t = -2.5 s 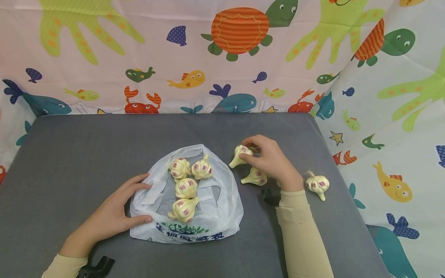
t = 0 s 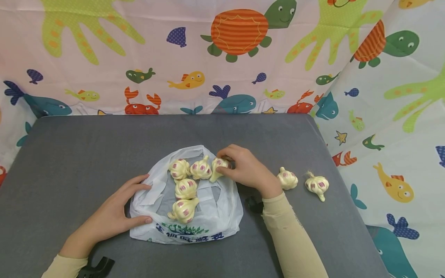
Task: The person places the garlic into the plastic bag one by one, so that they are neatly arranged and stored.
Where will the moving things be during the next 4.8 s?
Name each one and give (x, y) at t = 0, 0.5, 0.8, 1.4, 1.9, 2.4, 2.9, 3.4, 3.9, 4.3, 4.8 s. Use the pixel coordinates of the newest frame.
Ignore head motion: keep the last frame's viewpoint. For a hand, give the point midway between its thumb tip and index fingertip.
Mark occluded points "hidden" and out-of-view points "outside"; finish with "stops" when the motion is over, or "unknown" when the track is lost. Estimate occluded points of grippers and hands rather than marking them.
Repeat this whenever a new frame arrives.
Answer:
garlic bulb: (220, 167) (215, 170) (212, 171) (207, 175) stops
right hand: (219, 164) (214, 167) (211, 168) (206, 170) (205, 171) (206, 170) (209, 167) (212, 164) (221, 162) (231, 165) (242, 171)

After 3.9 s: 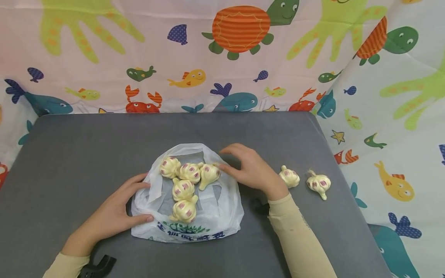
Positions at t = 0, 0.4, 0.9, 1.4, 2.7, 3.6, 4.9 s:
garlic bulb: (260, 173) (260, 173) (260, 173) (258, 176) (260, 177) (257, 172) (238, 169)
right hand: (222, 160) (233, 163) (243, 170) (251, 173) (255, 173) (253, 169) (236, 167)

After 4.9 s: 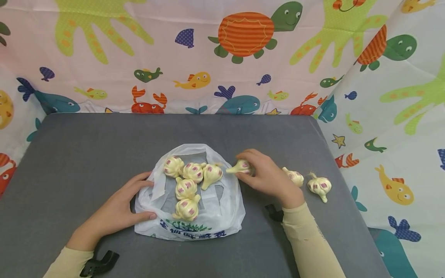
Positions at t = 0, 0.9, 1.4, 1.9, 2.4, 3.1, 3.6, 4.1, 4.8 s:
garlic bulb: (242, 168) (232, 170) (221, 173) (216, 172) stops
right hand: (238, 167) (227, 170) (217, 173) (212, 172) (211, 173) (211, 173) (211, 174) (214, 172) (227, 161)

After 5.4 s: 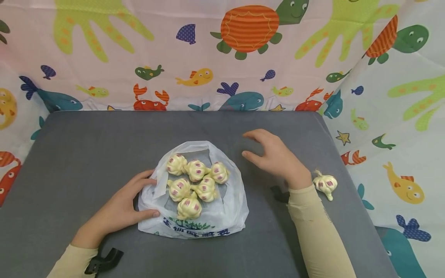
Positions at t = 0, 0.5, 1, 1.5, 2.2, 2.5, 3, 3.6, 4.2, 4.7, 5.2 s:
garlic bulb: (297, 180) (297, 180) (297, 180) (297, 180) (297, 180) (298, 178) (297, 178) (296, 178) (293, 175) (282, 171) (274, 170)
right hand: (245, 145) (257, 145) (270, 150) (278, 156) (287, 166) (288, 170) (288, 173) (287, 173) (283, 170) (273, 168) (265, 168)

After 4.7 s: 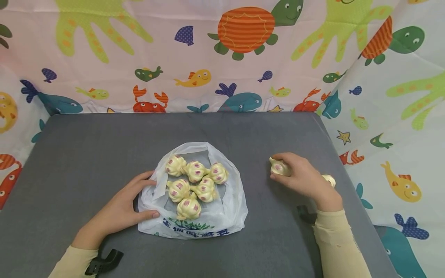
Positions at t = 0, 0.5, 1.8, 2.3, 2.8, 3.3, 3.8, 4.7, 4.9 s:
garlic bulb: (280, 168) (271, 168) (246, 165) (237, 168) (231, 170) (225, 174) stops
right hand: (272, 168) (264, 168) (240, 166) (231, 168) (225, 171) (219, 175) (215, 177) (217, 176) (217, 174)

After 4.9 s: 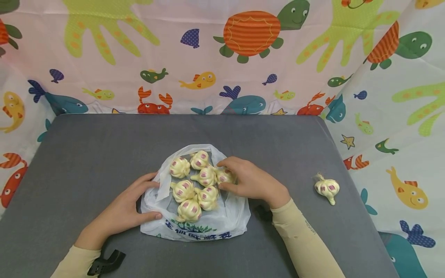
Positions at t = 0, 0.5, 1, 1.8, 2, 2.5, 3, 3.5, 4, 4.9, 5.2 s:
right hand: (220, 176) (229, 169) (240, 164) (260, 163) (263, 164) (275, 163) (293, 166) (301, 168) (309, 171) (319, 181) (319, 182)

